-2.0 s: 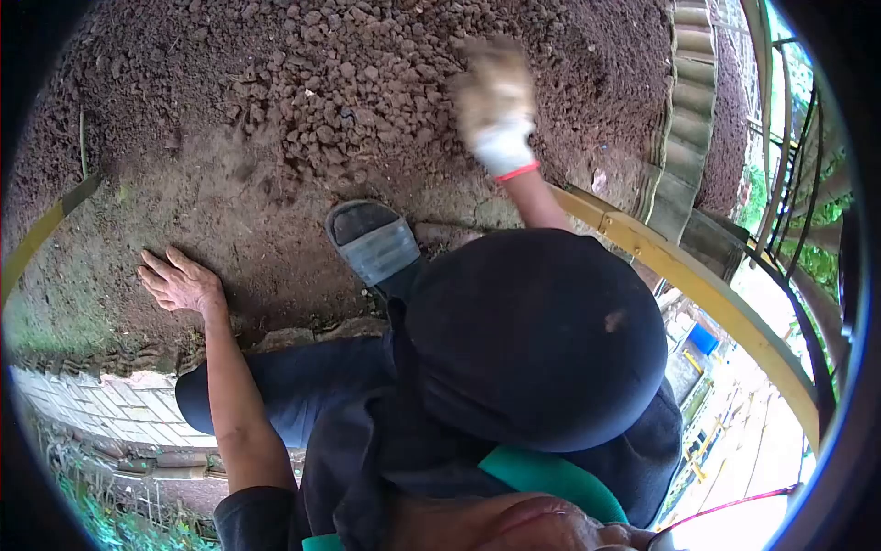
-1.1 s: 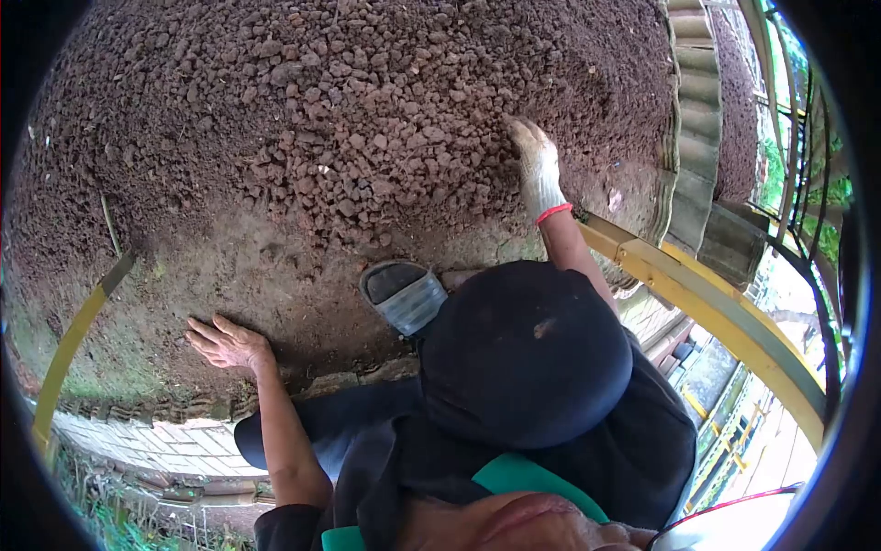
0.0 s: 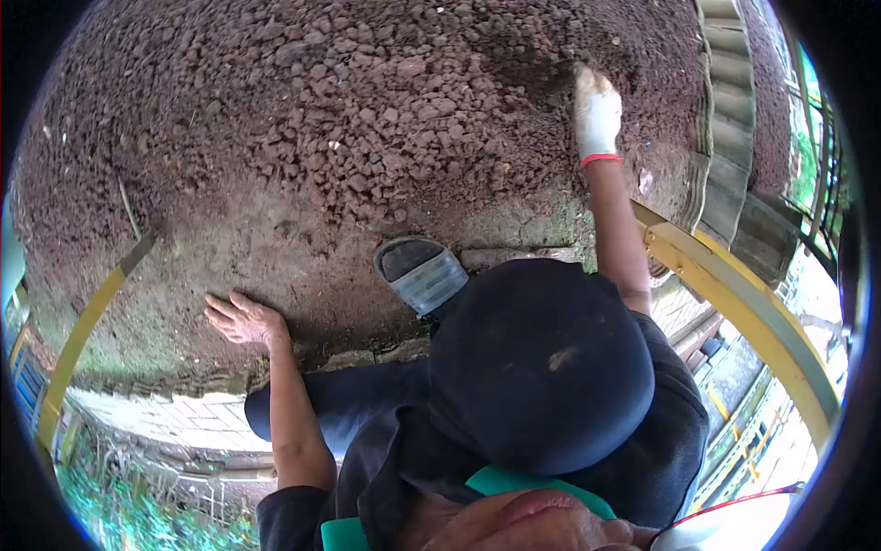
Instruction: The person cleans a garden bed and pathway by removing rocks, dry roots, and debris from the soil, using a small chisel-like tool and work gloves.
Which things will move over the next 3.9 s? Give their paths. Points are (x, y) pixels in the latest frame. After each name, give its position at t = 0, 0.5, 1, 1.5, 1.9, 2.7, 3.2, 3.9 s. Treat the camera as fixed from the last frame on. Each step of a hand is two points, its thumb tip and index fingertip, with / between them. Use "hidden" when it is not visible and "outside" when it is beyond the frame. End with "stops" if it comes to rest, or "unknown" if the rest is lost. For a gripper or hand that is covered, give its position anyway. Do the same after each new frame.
right hand: (572, 69)/(582, 69) (471, 98)/(471, 63) (463, 188)/(513, 125) (537, 66)/(555, 33) (410, 234)/(392, 206) (358, 168)/(320, 154) (296, 273)/(258, 250) (464, 100)/(447, 73)

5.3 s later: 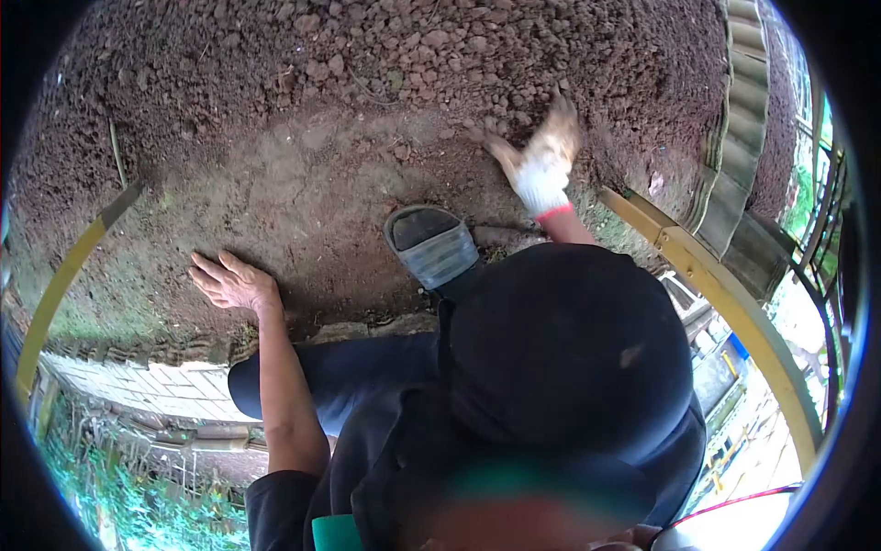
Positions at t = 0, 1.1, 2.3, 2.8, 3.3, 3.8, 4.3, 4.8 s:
left hand: (221, 250)/(191, 256) (222, 254)/(192, 258) (222, 255)/(192, 261) (247, 121)/(211, 136) (262, 115)/(221, 116) (399, 101)/(356, 83) (452, 91)/(409, 73) (411, 133)/(389, 105)
right hand: (487, 142)/(555, 95) outside outside (625, 41)/(645, 23) (534, 169)/(557, 129) (576, 89)/(611, 98) (502, 91)/(530, 61) (453, 137)/(446, 100)

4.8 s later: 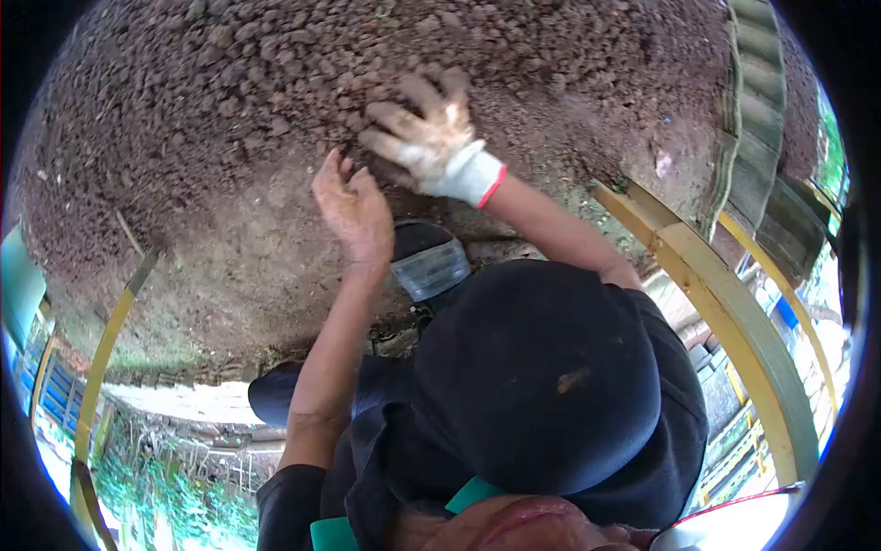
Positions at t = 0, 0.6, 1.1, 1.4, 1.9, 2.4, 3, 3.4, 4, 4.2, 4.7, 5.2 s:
left hand: (360, 173)/(334, 150) (386, 76)/(392, 71) (223, 51)/(222, 43) (285, 206)/(274, 189) (293, 205)/(274, 180) (293, 201)/(277, 177) (292, 203)/(273, 181) (256, 222)/(230, 215) (199, 200)/(186, 226) (203, 198)/(185, 221) unknown
right hand: (399, 169)/(374, 138) (416, 77)/(442, 45) (463, 48)/(487, 8) (392, 154)/(386, 116) (596, 36)/(615, 30) (599, 57)/(643, 85) outside (290, 131)/(259, 137) (262, 27)/outside unknown

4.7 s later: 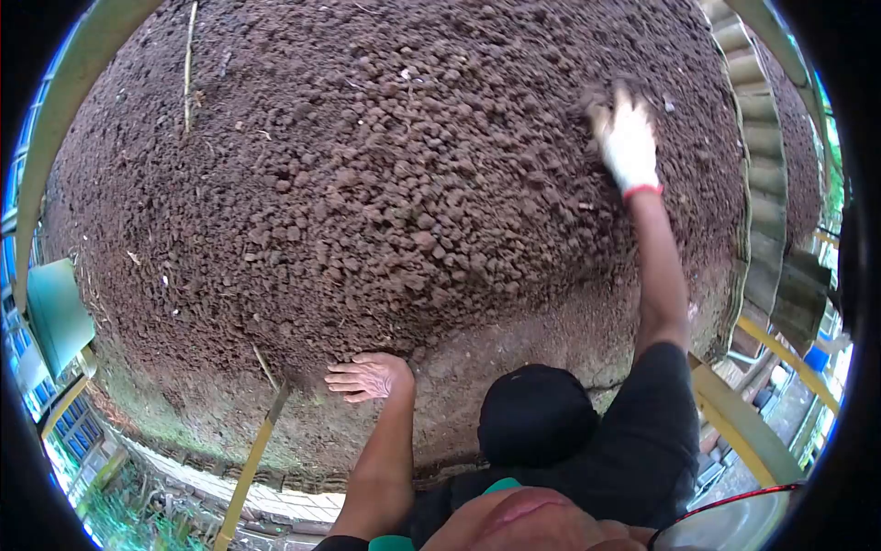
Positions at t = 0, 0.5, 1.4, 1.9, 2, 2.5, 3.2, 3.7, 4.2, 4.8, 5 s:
right hand: (588, 105)/(619, 83) (273, 76)/(279, 41) (390, 185)/(406, 113) (262, 69)/(279, 18) (219, 104)/(227, 56) (187, 182)/(184, 154) (320, 237)/(311, 183) (652, 89)/(682, 77) (525, 199)/(527, 152) (592, 385)/(593, 365) (592, 392)/(597, 371)

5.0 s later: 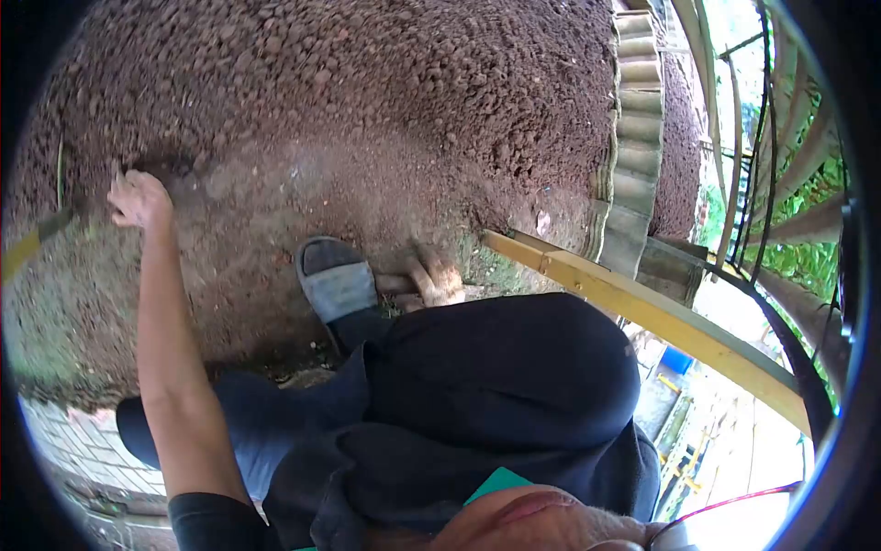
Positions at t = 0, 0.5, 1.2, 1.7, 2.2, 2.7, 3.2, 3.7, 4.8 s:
small rusty chisel-like tool: (424, 288) (391, 248) (98, 338) (86, 406) (102, 418) (97, 377) (54, 385) (76, 334) hidden
left hand: (131, 169)/(123, 176) (247, 238)/(254, 223) (77, 303)/(80, 266) (102, 348)/(120, 335) (96, 377)/(117, 363) (66, 299)/(76, 274) (36, 343)/(43, 298) (38, 309)/(41, 301) (99, 436)/(93, 423)
right hand: (419, 282)/(424, 250) (391, 257)/(388, 213) (85, 393)/(61, 300) (65, 333)/(74, 318) unknown

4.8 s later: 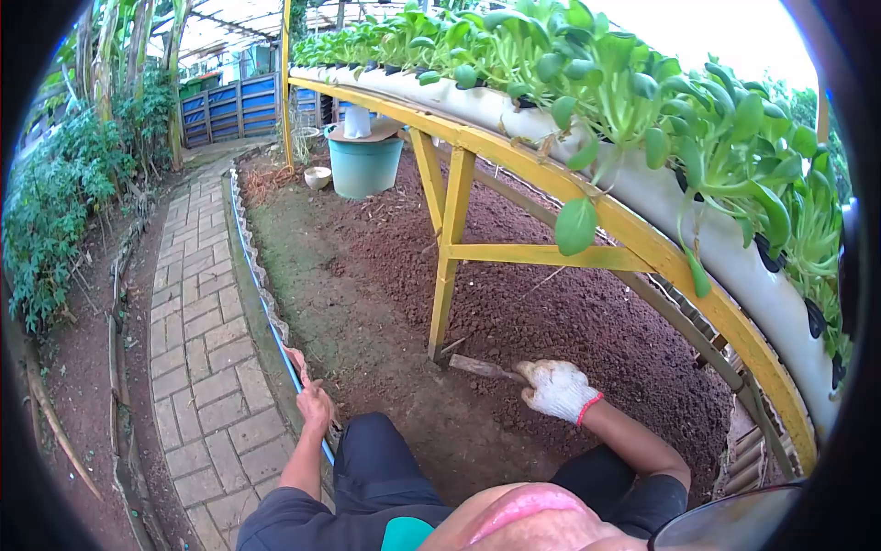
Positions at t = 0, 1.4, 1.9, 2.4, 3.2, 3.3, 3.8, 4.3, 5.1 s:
small rusty chisel-like tool: (496, 371) (532, 381) (533, 377) (524, 375) (516, 375) (518, 374) (509, 390) (324, 355) hidden
left hand: (316, 385)/(321, 381) (599, 417)/(670, 354) (600, 438)/(654, 383) (566, 456)/(616, 415) (505, 461)/(542, 441) (502, 458)/(538, 440) (323, 346)/(333, 332) (341, 345)/(348, 351) (296, 357)/(286, 347)
right hand: (527, 392)/(526, 373) (547, 404)/(547, 395) (554, 401)/(551, 387) (552, 396)/(548, 381) (547, 392)/(541, 372) (548, 392)/(541, 371) (539, 403)/(533, 387) (367, 374)/(365, 356) (365, 428)/(353, 418)

